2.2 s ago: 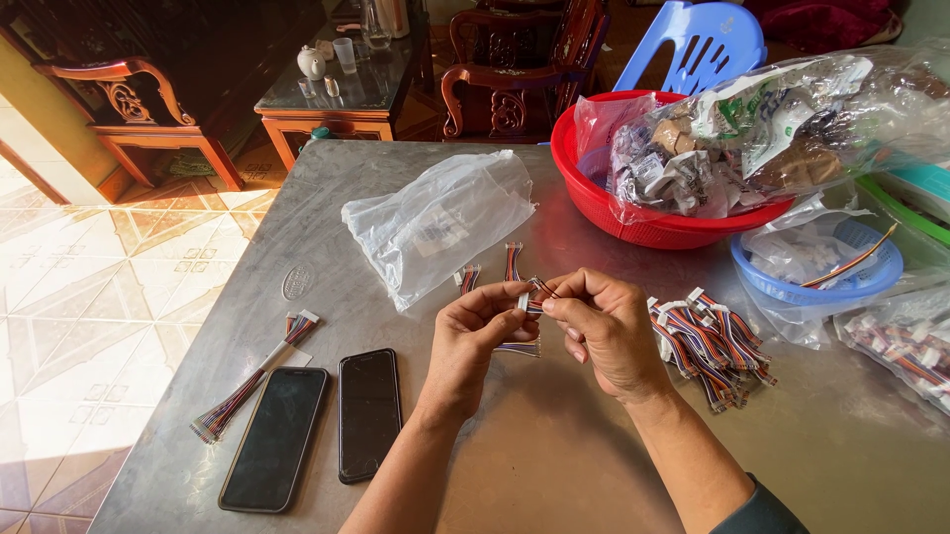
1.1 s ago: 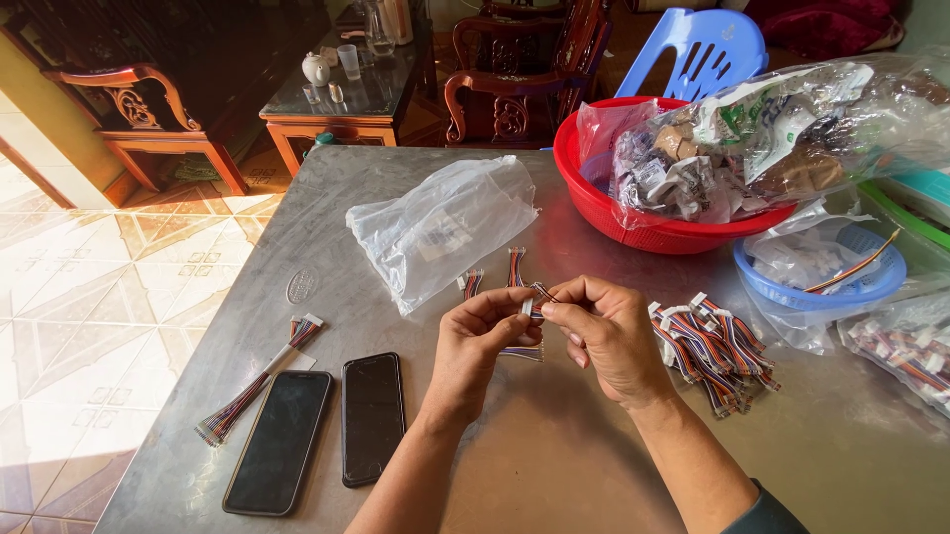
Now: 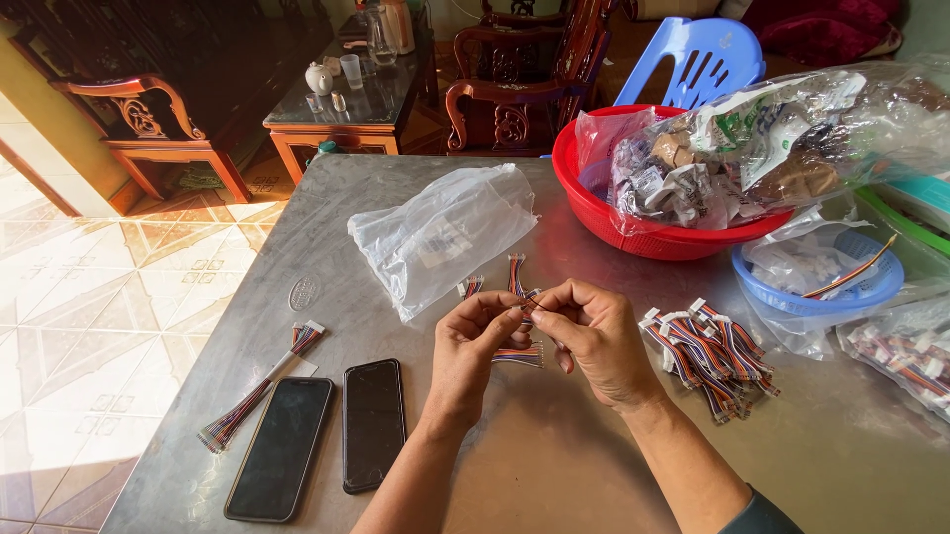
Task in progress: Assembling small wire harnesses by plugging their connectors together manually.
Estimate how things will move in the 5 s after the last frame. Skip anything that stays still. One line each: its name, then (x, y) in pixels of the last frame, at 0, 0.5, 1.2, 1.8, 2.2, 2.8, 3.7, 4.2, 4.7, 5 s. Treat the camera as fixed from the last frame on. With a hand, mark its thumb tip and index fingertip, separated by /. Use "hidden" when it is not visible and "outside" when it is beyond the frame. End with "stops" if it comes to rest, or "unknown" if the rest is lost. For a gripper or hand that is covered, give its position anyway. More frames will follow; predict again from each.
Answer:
right hand: (532, 317)/(536, 318) (540, 313)/(546, 318) (543, 318)/(551, 323) (542, 316)/(549, 320) (541, 317)/(547, 324) (535, 317)/(542, 319) (549, 317)/(555, 322) (543, 319)/(551, 324) stops

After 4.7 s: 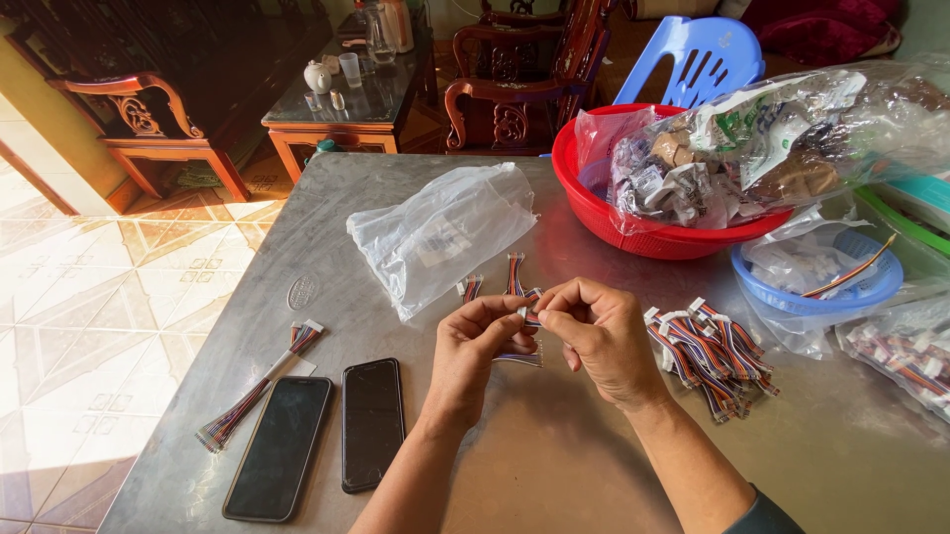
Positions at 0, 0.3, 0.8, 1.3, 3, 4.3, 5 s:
multicolored wire harness with white connectors: (517, 357) (517, 357) (517, 357) (517, 357) (485, 308) (521, 295) (533, 302)
left hand: (522, 317)/(527, 303) (524, 318)/(529, 303) (524, 318)/(530, 304) (527, 321)/(529, 302) (484, 294)/(484, 296) (517, 321)/(517, 315) (532, 329)/(530, 327)
right hand: (540, 318)/(547, 324) (542, 319)/(546, 324) (541, 322)/(546, 324) (540, 320)/(542, 324) (603, 517)/outside (544, 273)/(537, 289) (516, 311)/(521, 304)

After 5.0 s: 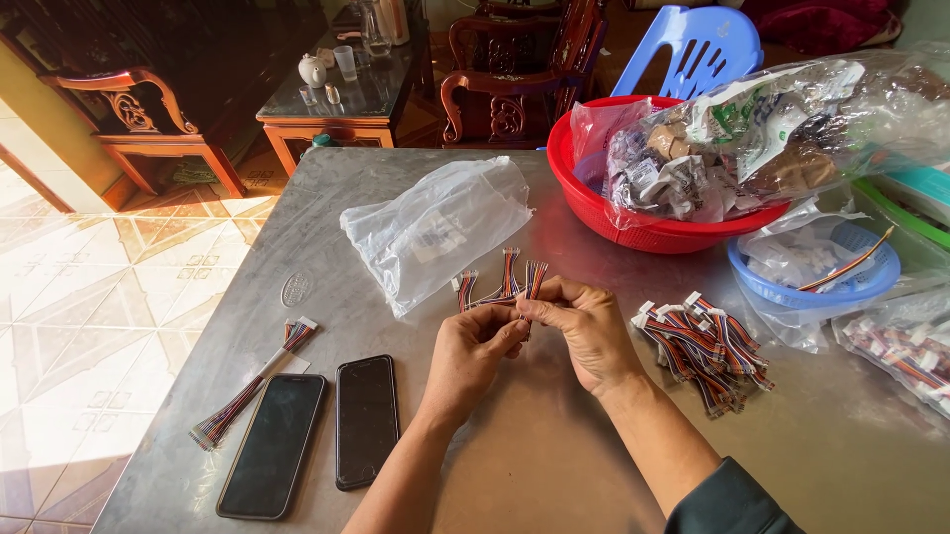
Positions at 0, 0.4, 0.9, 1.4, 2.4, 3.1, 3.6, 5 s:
multicolored wire harness with white connectors: (530, 297) (533, 311) (535, 315) (507, 289) (524, 291) (524, 293) (557, 289) (546, 292)
small white connector housing: hidden hidden hidden hidden hidden hidden (514, 318) (512, 298)
left hand: (528, 323)/(527, 322) (540, 335)/(538, 331) (539, 342)/(539, 340) (517, 311)/(514, 312) (520, 311)/(522, 313) (511, 309)/(516, 310) (505, 318)/(515, 304) (506, 300)/(513, 292)
right hand: (513, 305)/(518, 298) (523, 289)/(531, 290) (525, 283)/(534, 281) (517, 298)/(514, 296) (519, 307)/(524, 306) (521, 304)/(529, 306) (543, 277)/(543, 277) (527, 303)/(531, 300)

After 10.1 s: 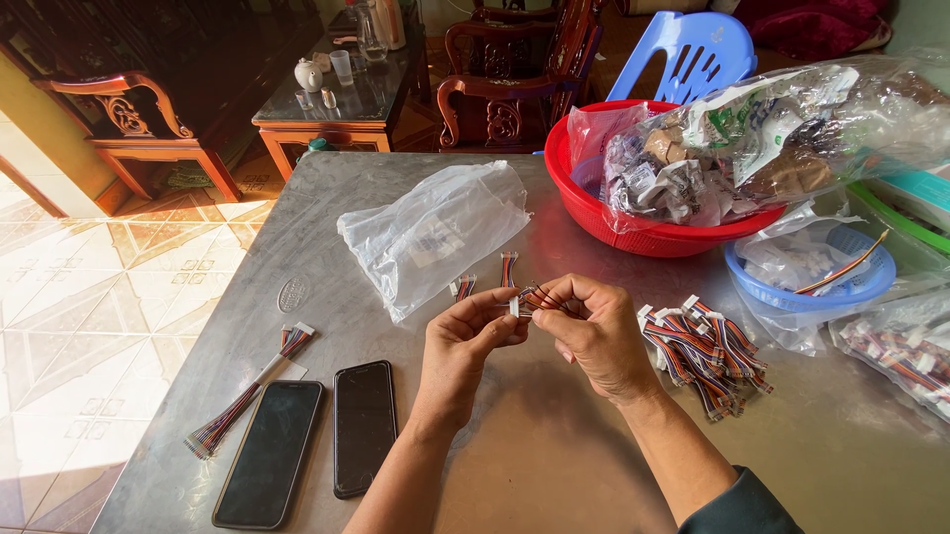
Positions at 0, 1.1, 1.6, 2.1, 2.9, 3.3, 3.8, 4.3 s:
right hand: (530, 317)/(538, 318) (529, 314)/(533, 314) (521, 322)/(521, 319) (517, 315)/(521, 310) (533, 319)/(540, 320) (527, 316)/(536, 319) (525, 315)/(529, 314) (512, 324)/(516, 314)

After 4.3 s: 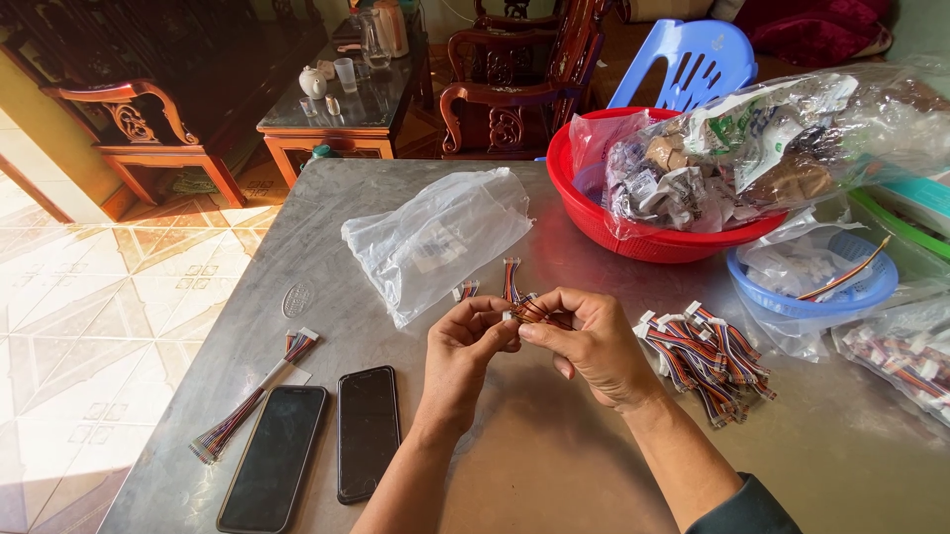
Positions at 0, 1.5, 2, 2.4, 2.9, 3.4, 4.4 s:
right hand: (514, 330)/(519, 320) (535, 319)/(545, 319) (538, 322)/(547, 321) (535, 321)/(546, 322) (527, 320)/(539, 321) (526, 321)/(537, 324) (523, 324)/(528, 321)

